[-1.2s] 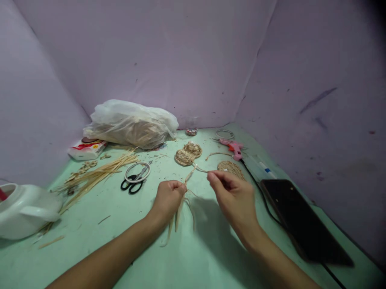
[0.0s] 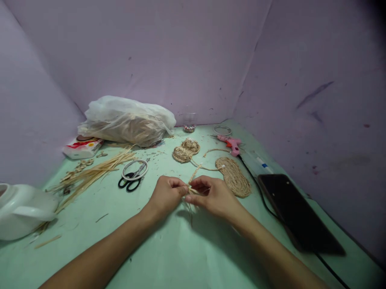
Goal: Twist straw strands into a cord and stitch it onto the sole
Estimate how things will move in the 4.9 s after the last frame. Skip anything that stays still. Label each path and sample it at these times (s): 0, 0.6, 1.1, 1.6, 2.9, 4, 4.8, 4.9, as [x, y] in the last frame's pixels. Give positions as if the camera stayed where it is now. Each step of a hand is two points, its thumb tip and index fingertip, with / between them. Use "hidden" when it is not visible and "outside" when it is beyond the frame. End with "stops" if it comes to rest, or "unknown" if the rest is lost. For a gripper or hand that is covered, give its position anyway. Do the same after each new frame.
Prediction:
left hand: [188, 190]/[189, 194] [193, 195]/[192, 201] [192, 194]/[191, 198] [191, 190]/[189, 195] [185, 196]/[184, 201] [187, 199]/[185, 202] [184, 200]/[184, 202] [183, 200]/[183, 202]
right hand: [191, 194]/[192, 188] [189, 193]/[187, 194] [191, 192]/[196, 198] [191, 186]/[195, 194] [188, 190]/[193, 198] stops

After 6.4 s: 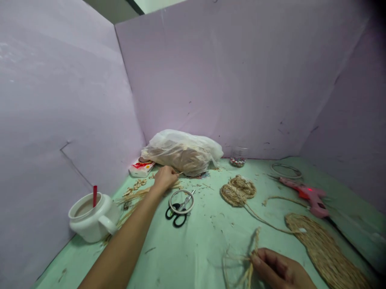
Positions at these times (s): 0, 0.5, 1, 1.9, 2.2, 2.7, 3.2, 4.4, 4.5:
long flat straw strand: [172, 177] [161, 170] [162, 183] [186, 203] [189, 208] [189, 210] [167, 229] [232, 277] outside
left hand: [178, 177]/[177, 178] [164, 158]/[163, 157] [172, 160]/[170, 162] [194, 186]/[193, 187] [193, 185]/[191, 185] [199, 189]/[195, 190] [193, 177]/[199, 186] [244, 260]/[237, 258] [238, 259]/[238, 259]

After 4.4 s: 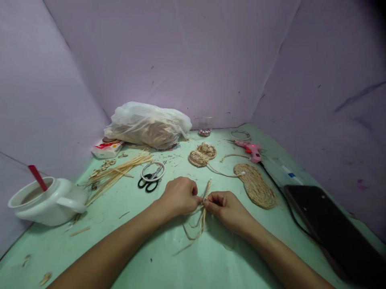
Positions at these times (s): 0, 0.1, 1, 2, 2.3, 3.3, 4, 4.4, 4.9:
twisted straw cord with loose ends: [204, 204] [203, 204] [204, 205] [206, 195] [210, 198] [210, 193] [206, 194] stops
long flat straw strand: [192, 214] [194, 220] [182, 217] [193, 254] [222, 250] [232, 267] [234, 251] [239, 252] hidden
left hand: [200, 201]/[197, 201] [197, 201]/[197, 202] [179, 196]/[180, 199] [202, 202]/[204, 208] [204, 201]/[205, 206] [212, 217]/[216, 210] [206, 199]/[205, 204] [208, 202]/[209, 207] [205, 197]/[204, 202]
right hand: [204, 204]/[212, 211] [204, 204]/[211, 211] [205, 202]/[211, 210] [205, 197]/[204, 203] [207, 193]/[209, 203] [207, 192]/[213, 200] [205, 195]/[206, 202] [206, 197]/[206, 202] [211, 196]/[210, 202]

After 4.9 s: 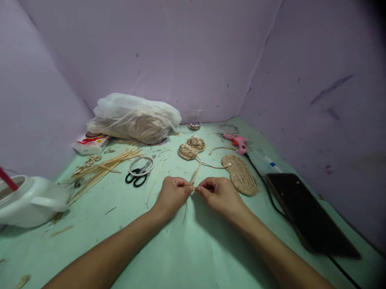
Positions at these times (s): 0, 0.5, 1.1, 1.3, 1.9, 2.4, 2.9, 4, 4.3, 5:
twisted straw cord with loose ends: [192, 186] [188, 183] [200, 191] [208, 204] [184, 183] [185, 183] [192, 189] [192, 184] [194, 188] [186, 190]
left hand: [192, 189]/[191, 193] [189, 185]/[186, 186] [200, 194]/[197, 200] [209, 212]/[200, 218] [186, 178]/[180, 184] [188, 180]/[182, 185] [197, 191]/[193, 197] [195, 208]/[199, 199] [188, 188]/[185, 200] [187, 194]/[186, 195]
right hand: [198, 187]/[197, 193] [193, 198]/[187, 199] [208, 170]/[206, 176] [203, 172]/[203, 182] [202, 175]/[199, 171] [208, 185]/[205, 186] [193, 192]/[195, 193] [193, 184]/[195, 189] [193, 183]/[196, 190] [189, 189]/[188, 194]

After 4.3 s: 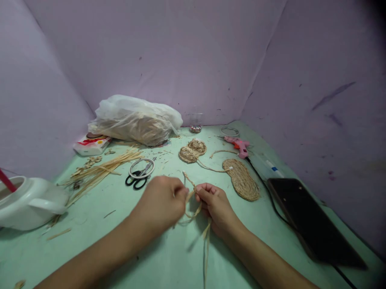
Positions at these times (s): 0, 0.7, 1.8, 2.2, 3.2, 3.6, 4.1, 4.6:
twisted straw cord with loose ends: [195, 193] [187, 194] [193, 197] [205, 203] [210, 205] [191, 194] stops
left hand: [190, 192]/[186, 205] [189, 198]/[187, 199] [194, 198]/[190, 203] [202, 209]/[199, 217] [205, 215]/[199, 222] [197, 194]/[193, 199] [194, 192]/[189, 197] [197, 194]/[191, 201]
right hand: [195, 187]/[198, 194] [190, 193]/[189, 198] [203, 181]/[200, 191] [209, 176]/[207, 181] unknown

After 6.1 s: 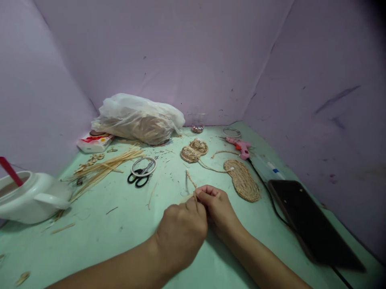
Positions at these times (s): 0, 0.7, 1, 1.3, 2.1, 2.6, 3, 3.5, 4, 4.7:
twisted straw cord with loose ends: [195, 189] [191, 194] [190, 196] [191, 195] [190, 189] [194, 195] [206, 203] [209, 211] [190, 188] [192, 190]
left hand: [193, 217]/[199, 208] [188, 198]/[189, 200] [188, 198]/[188, 200] [191, 199]/[188, 200] [189, 194]/[187, 194] [194, 191]/[191, 196] [202, 207]/[198, 214] [208, 223]/[199, 228] [193, 183]/[189, 191] [197, 188]/[192, 195]
right hand: [195, 193]/[198, 196] [190, 193]/[194, 198] [189, 194]/[191, 200] [191, 195]/[193, 201] [193, 205]/[192, 210] [206, 177]/[204, 188] [212, 175]/[211, 179] [210, 178]/[210, 181] [198, 184]/[193, 183] [206, 184]/[203, 181]

